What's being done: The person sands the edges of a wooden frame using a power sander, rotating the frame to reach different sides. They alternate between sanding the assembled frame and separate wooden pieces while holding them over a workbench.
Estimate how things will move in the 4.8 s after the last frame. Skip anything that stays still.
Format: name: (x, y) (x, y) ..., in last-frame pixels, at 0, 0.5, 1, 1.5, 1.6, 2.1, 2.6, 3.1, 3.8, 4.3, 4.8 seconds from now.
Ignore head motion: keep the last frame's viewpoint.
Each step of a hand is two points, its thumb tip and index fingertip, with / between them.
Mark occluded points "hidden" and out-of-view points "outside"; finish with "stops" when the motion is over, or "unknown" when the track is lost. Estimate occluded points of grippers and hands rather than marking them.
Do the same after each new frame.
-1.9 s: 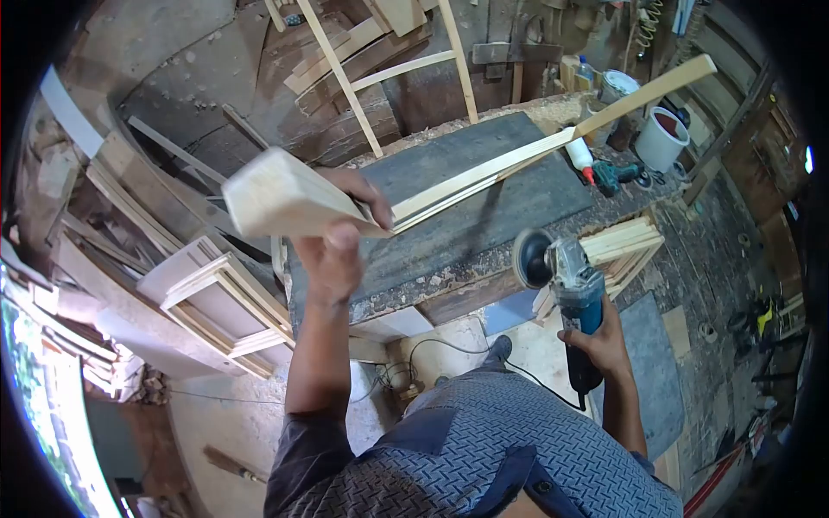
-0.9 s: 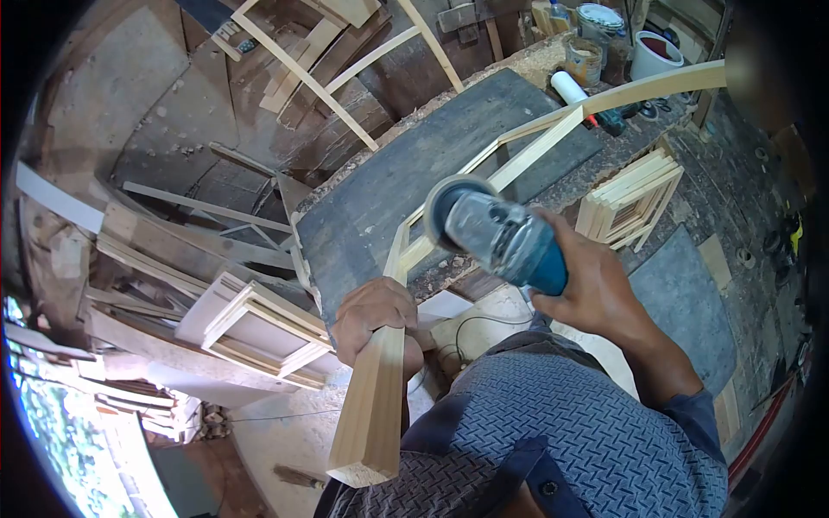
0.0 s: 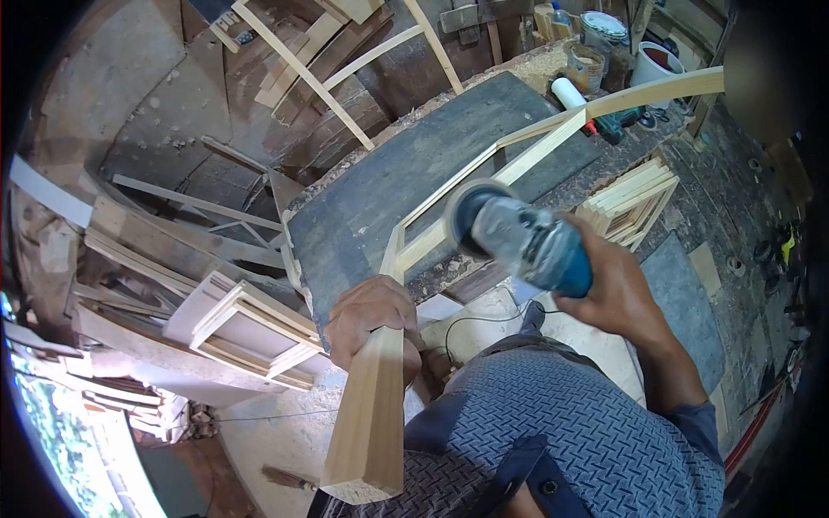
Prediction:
teal angle grinder with sanding disc: (531, 243) (586, 193) (604, 183) (625, 168) (625, 169) (572, 198) (507, 240) (638, 186) (604, 214) (509, 212) (429, 218)
pale wooden frame with arched top rail: (492, 184) (480, 172) (488, 159) (500, 160) (500, 162) (492, 172) (486, 157) (451, 107) (430, 13) (426, 113) (385, 140)
left hand: (390, 388)/(396, 318) (393, 362)/(393, 303) (401, 303)/(392, 303) (394, 308)/(405, 307) (409, 314)/(407, 307) (427, 321)/(397, 299) (364, 390)/(374, 272) (245, 221)/(276, 158) (348, 52)/(339, 69) (380, 110)/(368, 114) (324, 166)/(317, 166)
right hand: (564, 297)/(564, 214) (594, 249)/(603, 182) (603, 236)/(617, 170) (620, 209)/(631, 155) (619, 208)/(632, 155) (590, 255)/(599, 182) (550, 293)/(539, 206) (636, 230)/(638, 179) (600, 248)/(604, 216) (514, 239)/(516, 204) (442, 238)/(439, 200)

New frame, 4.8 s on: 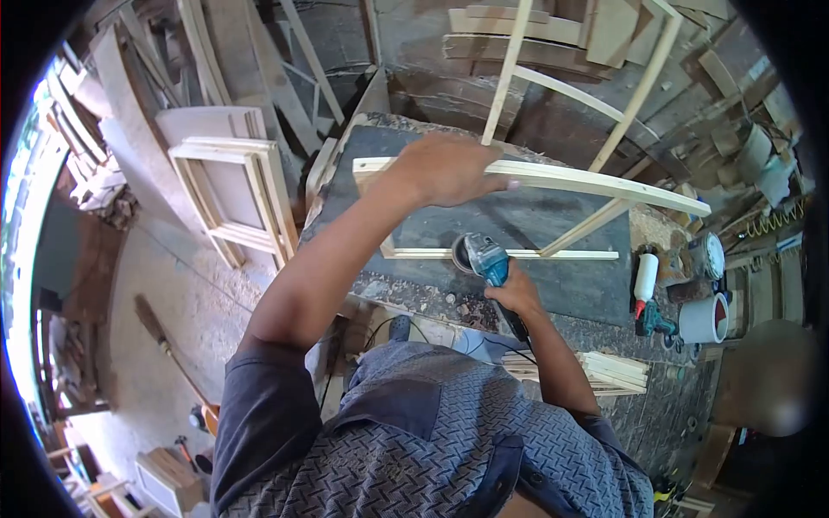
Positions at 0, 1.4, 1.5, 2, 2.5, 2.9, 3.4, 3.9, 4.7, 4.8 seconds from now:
teal angle grinder with sanding disc: (491, 265) (532, 277) (537, 277) (533, 268) (443, 271) (526, 284) (580, 343) (550, 306) (603, 319) (593, 315)
pale wooden frame with arched top rail: (580, 231) (584, 226) (587, 226) (585, 227) (583, 227) (591, 232) (558, 253) (562, 262) (568, 257) (568, 256)
left hand: (516, 184)/(493, 159) (519, 182)/(494, 150) (519, 183)/(493, 150) (516, 185)/(490, 158) (512, 185)/(492, 158) (520, 189)/(493, 153) (426, 191)/(399, 169) (495, 215)/(458, 183) stops
right hand: (487, 293)/(510, 260) (521, 298)/(544, 276) (525, 296)/(546, 278) (518, 287)/(540, 269) (447, 301)/(467, 269) (514, 310)/(540, 286) (561, 359)/(581, 343) (537, 330)/(560, 311) (586, 332)/(604, 323) (579, 332)/(598, 319)

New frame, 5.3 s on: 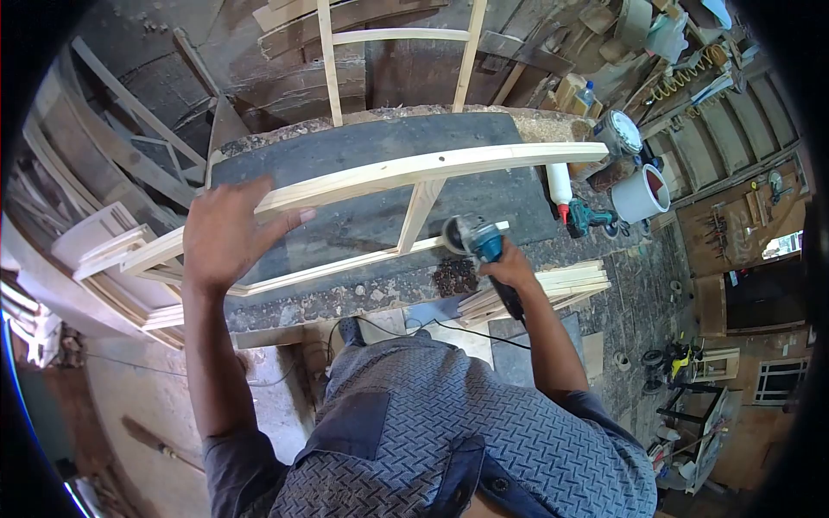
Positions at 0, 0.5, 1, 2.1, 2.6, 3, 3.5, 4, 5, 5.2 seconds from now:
teal angle grinder with sanding disc: (484, 243) (492, 248) (502, 246) (554, 290) (553, 292) (549, 286) (545, 288) (548, 298) (554, 309) (555, 309)
pale wooden frame with arched top rail: (417, 216) (419, 214) (417, 218) (428, 231) (419, 227) (407, 210) (413, 204) (416, 214) stops
left hand: (308, 214)/(267, 193) (308, 212)/(268, 187) (308, 217)/(264, 199) (353, 195)/(317, 194) (261, 225)/(240, 205) (162, 248)/(139, 222) (181, 259)/(164, 251) (221, 271)/(187, 266) (395, 193)/(415, 196) (222, 189)/(258, 153)
right hand: (481, 272)/(497, 243) (486, 273)/(503, 249) (493, 271)/(512, 245) (540, 303)/(548, 292) (539, 303)/(547, 292) (537, 299)/(545, 286) (534, 300)/(542, 287) (537, 310)/(546, 296) (538, 325)/(549, 310) (538, 324)/(549, 309)

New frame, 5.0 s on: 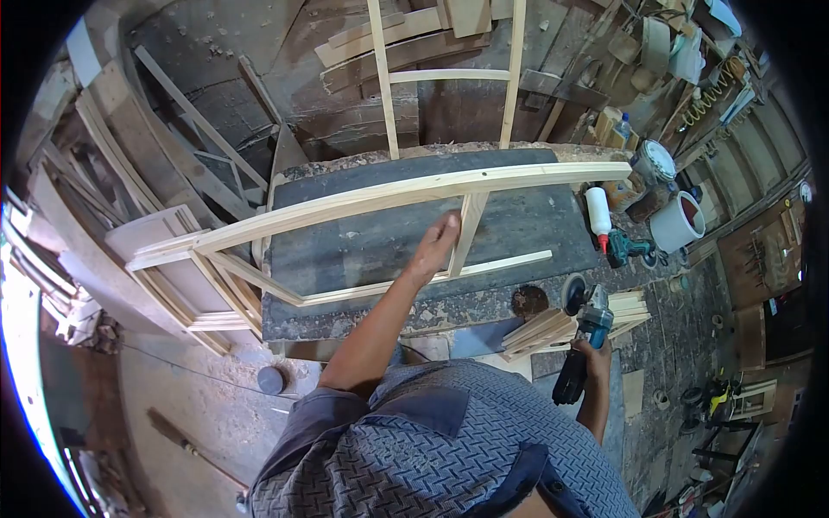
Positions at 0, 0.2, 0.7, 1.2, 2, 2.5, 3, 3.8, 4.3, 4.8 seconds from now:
teal angle grinder with sanding disc: (591, 329) (592, 328) (586, 331) (585, 340) (569, 347) (501, 301) (424, 302) (438, 298) (553, 281) (530, 281)
pale wooden frame with arched top rail: (466, 233) (465, 225) (467, 193) (432, 189) (475, 244) (421, 421) (399, 431) (407, 407) (489, 349) (469, 344)
left hand: (449, 214)/(466, 219) (305, 192)/(336, 168) outside (602, 43)/(580, 42) (163, 66)/(237, 69) (192, 422)/(255, 321) (203, 444)/(258, 336) (190, 433)/(248, 310) (165, 391)/(237, 288) (164, 376)/(240, 272)
right hand: (576, 343)/(586, 330) (576, 343)/(587, 330) (571, 344)/(581, 332) (570, 355)/(580, 340) (565, 370)/(559, 345) (490, 349)/(520, 291) (431, 349)/(453, 275) (446, 350)/(465, 278) (535, 318)/(569, 272) (513, 329)/(542, 277)

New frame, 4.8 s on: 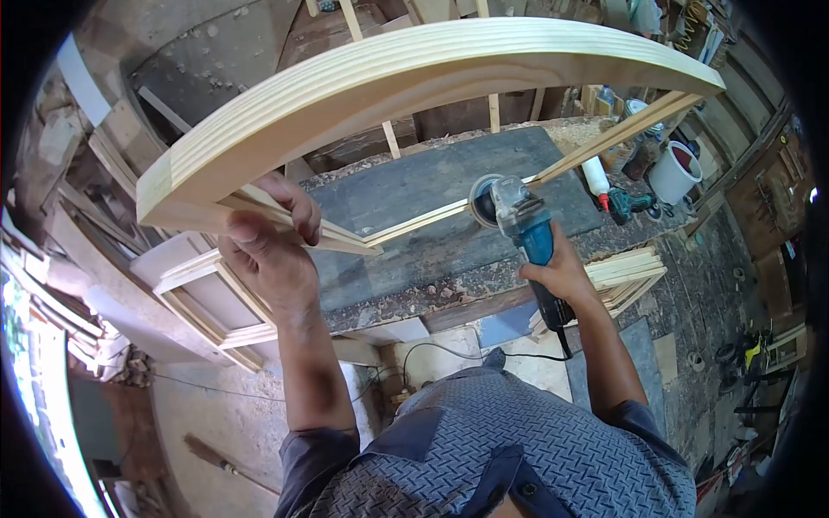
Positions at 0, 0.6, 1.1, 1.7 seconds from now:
teal angle grinder with sanding disc: (528, 227) (426, 251) (475, 238) (528, 223)
pale wooden frame with arched top rail: (451, 210) (375, 239) (397, 218) (417, 216)
left hand: (219, 233)/(279, 188) (229, 230)/(284, 188) (220, 214)/(280, 177) (220, 196)/(286, 183)
right hand: (521, 271)/(540, 223) (441, 297)/(449, 231) (484, 287)/(497, 224) (522, 266)/(542, 219)

